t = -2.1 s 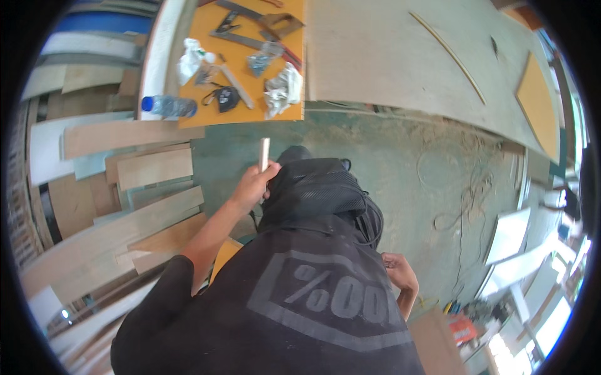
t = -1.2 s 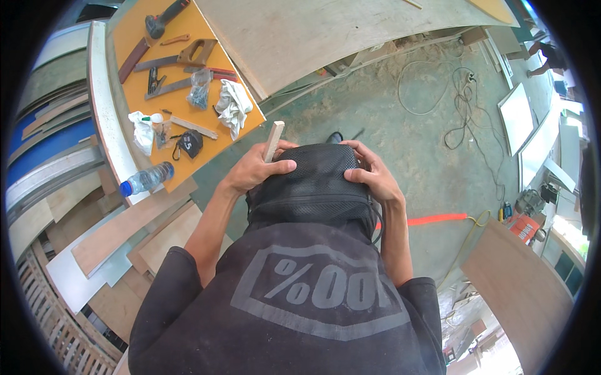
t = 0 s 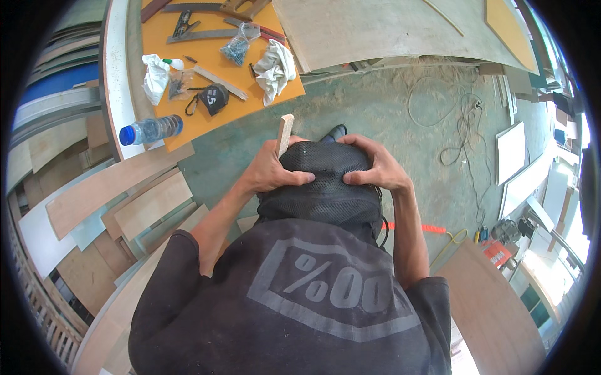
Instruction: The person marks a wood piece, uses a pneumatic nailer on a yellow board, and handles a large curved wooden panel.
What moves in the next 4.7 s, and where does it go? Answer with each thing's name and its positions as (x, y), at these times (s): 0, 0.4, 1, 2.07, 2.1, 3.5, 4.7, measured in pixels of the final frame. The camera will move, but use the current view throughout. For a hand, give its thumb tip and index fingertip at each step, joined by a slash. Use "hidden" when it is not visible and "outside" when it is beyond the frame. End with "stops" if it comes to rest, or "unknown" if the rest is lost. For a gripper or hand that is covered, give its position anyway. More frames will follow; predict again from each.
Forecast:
left hand: (310, 180)/(313, 149) (307, 182)/(312, 149) (307, 188)/(318, 150) (301, 187)/(314, 147) (301, 188)/(314, 146) (311, 189)/(320, 151) (306, 149)/(317, 150)
right hand: (347, 181)/(338, 147) (344, 185)/(323, 149) (331, 183)/(330, 151) (330, 186)/(325, 147) (330, 185)/(325, 146) (332, 159)/(332, 151) (337, 175)/(332, 152)

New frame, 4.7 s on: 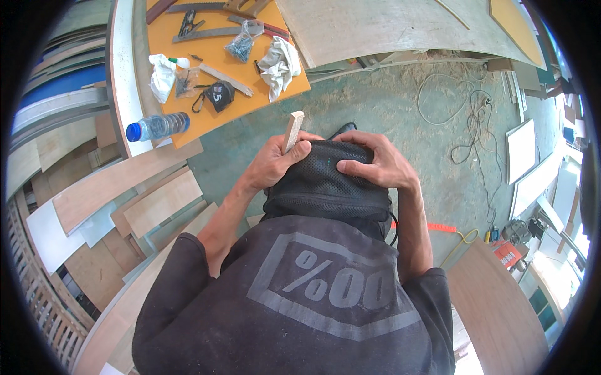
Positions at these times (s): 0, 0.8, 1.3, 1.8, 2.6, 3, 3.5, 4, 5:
left hand: (310, 144)/(322, 144) (307, 161)/(319, 148) (303, 161)/(317, 150) (303, 162)/(316, 147) (299, 143)/(316, 146) (308, 175)/(316, 147) (304, 157)/(316, 147) (306, 154)/(319, 149) (307, 158)/(320, 150)
right hand: (342, 169)/(337, 146) (348, 174)/(334, 148) (343, 175)/(332, 149) (343, 168)/(331, 145) (328, 176)/(327, 145) (328, 184)/(326, 147) (326, 171)/(326, 148) (331, 171)/(328, 148) (334, 176)/(330, 149)

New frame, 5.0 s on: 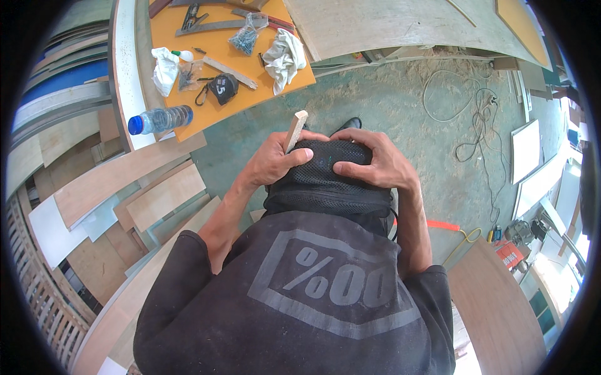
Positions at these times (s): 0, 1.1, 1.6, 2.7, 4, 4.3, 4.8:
short pale wood stick: (295, 133) (295, 132) (297, 127) (269, 137) (366, 149) (342, 151) (286, 156)
left hand: (312, 152)/(325, 144) (312, 144)/(324, 142) (320, 154)/(318, 140) (284, 142)/(286, 149) (364, 163)/(345, 161) (330, 160)/(317, 158) (280, 172)/(274, 174)
right hand: (339, 170)/(336, 143) (339, 157)/(336, 140) (335, 137)/(331, 139) (404, 193)/(401, 200) (374, 261)/(371, 254) (374, 255)/(371, 249) (388, 215)/(389, 217)

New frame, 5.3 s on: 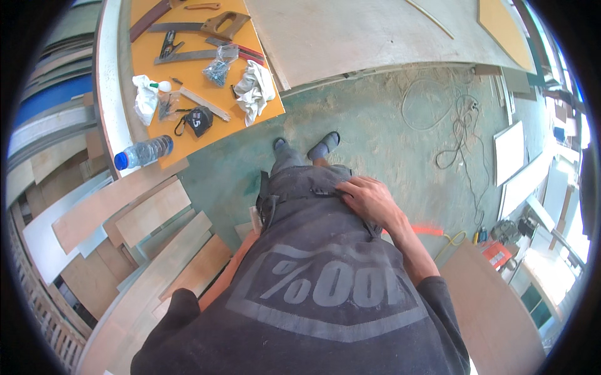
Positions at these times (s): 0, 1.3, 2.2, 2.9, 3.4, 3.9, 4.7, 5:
short pale wood stick: (255, 221) (238, 206) (239, 188) (240, 191) (243, 200) (228, 122) (210, 90) (178, 128)
left hand: (270, 232)/(272, 232) (260, 206)/(256, 202) (261, 194)/(245, 189) (259, 202)/(243, 195) (264, 215)/(244, 210) (233, 119)/(240, 128) (210, 86)/(224, 95) (172, 123)/(189, 132)
right hand: (344, 195)/(343, 184) (293, 182)/(291, 175) (289, 183)/(295, 173) (365, 206)/(366, 197) (368, 199)/(365, 188) (336, 105)/(337, 96) (210, 71)/(220, 77) (205, 93)/(215, 87)

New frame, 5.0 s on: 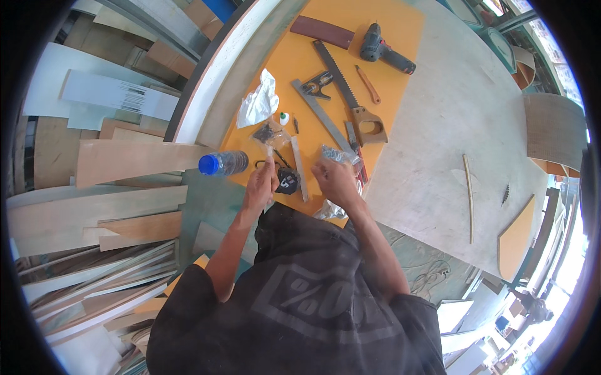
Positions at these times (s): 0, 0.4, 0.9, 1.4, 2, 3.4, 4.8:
short pale wood stick: (270, 169) (265, 156) (259, 151) (296, 182) (432, 244) (509, 263) (509, 272)
longer pale wood stick: (300, 169) (304, 162) (276, 169) (292, 178) (415, 253) (492, 299) (515, 272)
small dark pencil: (296, 125) (296, 125) (296, 125) hidden hidden (498, 298) (505, 281)
left hand: (271, 161)/(275, 180) (271, 153)/(273, 164) (270, 145)/(278, 150) (294, 146)/(308, 157) (434, 247)/(424, 254) (508, 265)/(509, 261) (508, 272)/(508, 273)
right hand: (313, 167)/(321, 167) (299, 159)/(310, 158) (291, 154)/(296, 157) (309, 167)/(314, 164) (431, 251)/(427, 243) (498, 293)/(495, 293) (507, 278)/(506, 277)

